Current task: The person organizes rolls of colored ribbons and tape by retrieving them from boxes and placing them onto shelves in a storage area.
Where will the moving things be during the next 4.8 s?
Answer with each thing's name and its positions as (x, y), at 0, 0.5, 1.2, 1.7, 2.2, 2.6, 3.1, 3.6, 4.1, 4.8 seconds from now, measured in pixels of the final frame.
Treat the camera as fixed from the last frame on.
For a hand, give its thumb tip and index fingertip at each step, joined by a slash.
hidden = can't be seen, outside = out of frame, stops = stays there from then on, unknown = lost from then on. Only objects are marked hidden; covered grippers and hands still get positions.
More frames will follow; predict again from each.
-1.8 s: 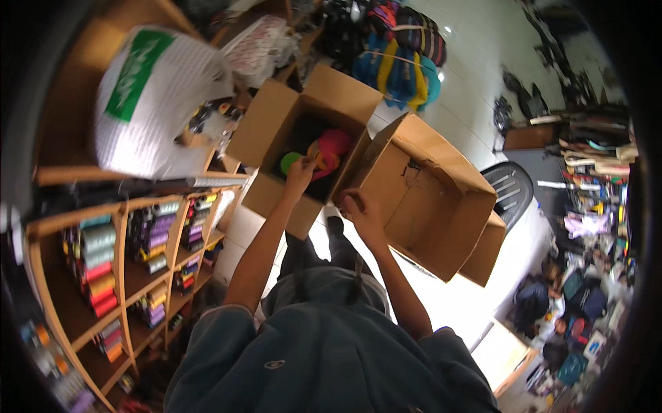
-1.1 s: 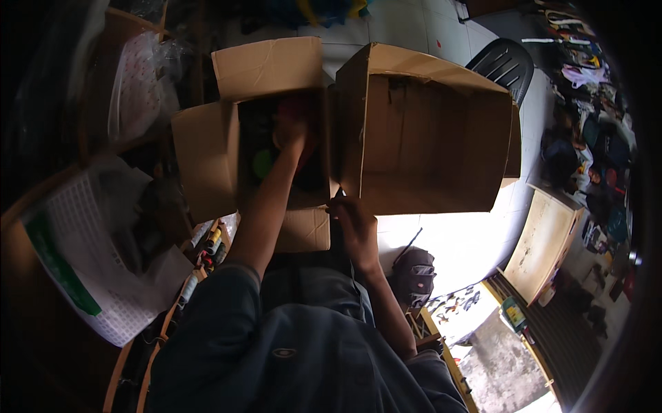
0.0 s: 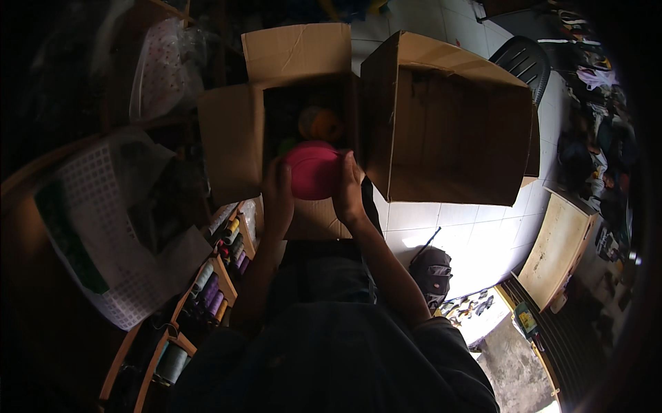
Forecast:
pink ribbon roll: (312, 170) (309, 171) (345, 207) (359, 228) (365, 313) (484, 365) (504, 348) (517, 343) (543, 312) (548, 318)
yellow ribbon roll: (320, 124) (320, 124) (323, 124) (312, 137) (298, 250) (530, 336) (548, 318) (539, 296) (571, 273) (587, 282)
left hand: (284, 164)/(287, 153) (285, 156)/(291, 147) (341, 128)/(333, 117) (303, 159)/(308, 136) (291, 312)/(331, 311) (536, 403)/(568, 387) (546, 338)/(556, 329) (551, 305)/(555, 300) (575, 286)/(583, 287) (588, 293)/(588, 300)
right hand: (344, 154)/(329, 160) (311, 164)/(315, 154) (348, 203)/(355, 195) (355, 230)/(358, 205) (361, 314)/(352, 286) (510, 375)/(512, 352) (517, 359)/(522, 330) (521, 346)/(524, 324) (548, 310)/(545, 296) (549, 317)/(547, 307)

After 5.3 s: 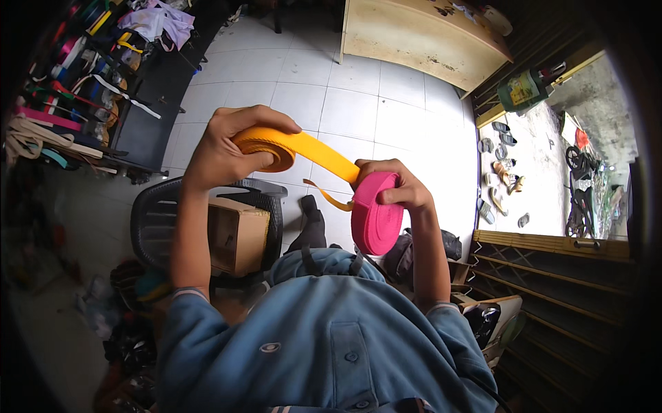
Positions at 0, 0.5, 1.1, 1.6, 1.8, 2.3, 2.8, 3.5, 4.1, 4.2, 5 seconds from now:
pink ribbon roll: (376, 213) (307, 132) (278, 18) (281, 3) (265, 1) (228, 10) (198, 11) outside outside outside outside
yellow ribbon roll: (264, 149) (228, 56) outside outside outside (208, 13) (176, 18) outside outside (169, 2) (175, 7)
left hand: (271, 154)/(292, 129) (234, 56)/(239, 40) outside outside outside (210, 19)/(209, 5) (174, 19)/(168, 19) (176, 3)/outside (168, 2)/outside (167, 4)/(161, 3) (168, 6)/(174, 9)
right hand: (384, 203)/(361, 192) (305, 122)/(293, 121) (282, 7)/(270, 11) outside/(264, 3) outside/(253, 1) (221, 5)/(216, 13) (195, 3)/(189, 15) outside outside outside outside

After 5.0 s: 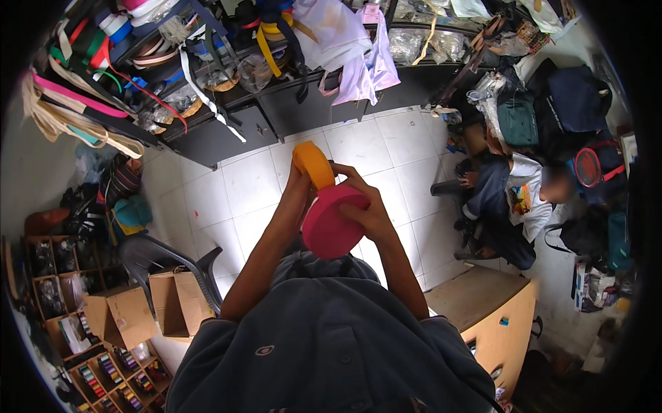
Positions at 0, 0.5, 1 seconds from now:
pink ribbon roll: (335, 221) (293, 196) (224, 174)
yellow ribbon roll: (313, 167) (258, 172) (205, 153)
left hand: (303, 158)/(320, 154) (260, 175)/(246, 146) (203, 158)/(199, 143)
right hand: (338, 210)/(328, 194) (291, 177)/(271, 172) (218, 158)/(213, 157)

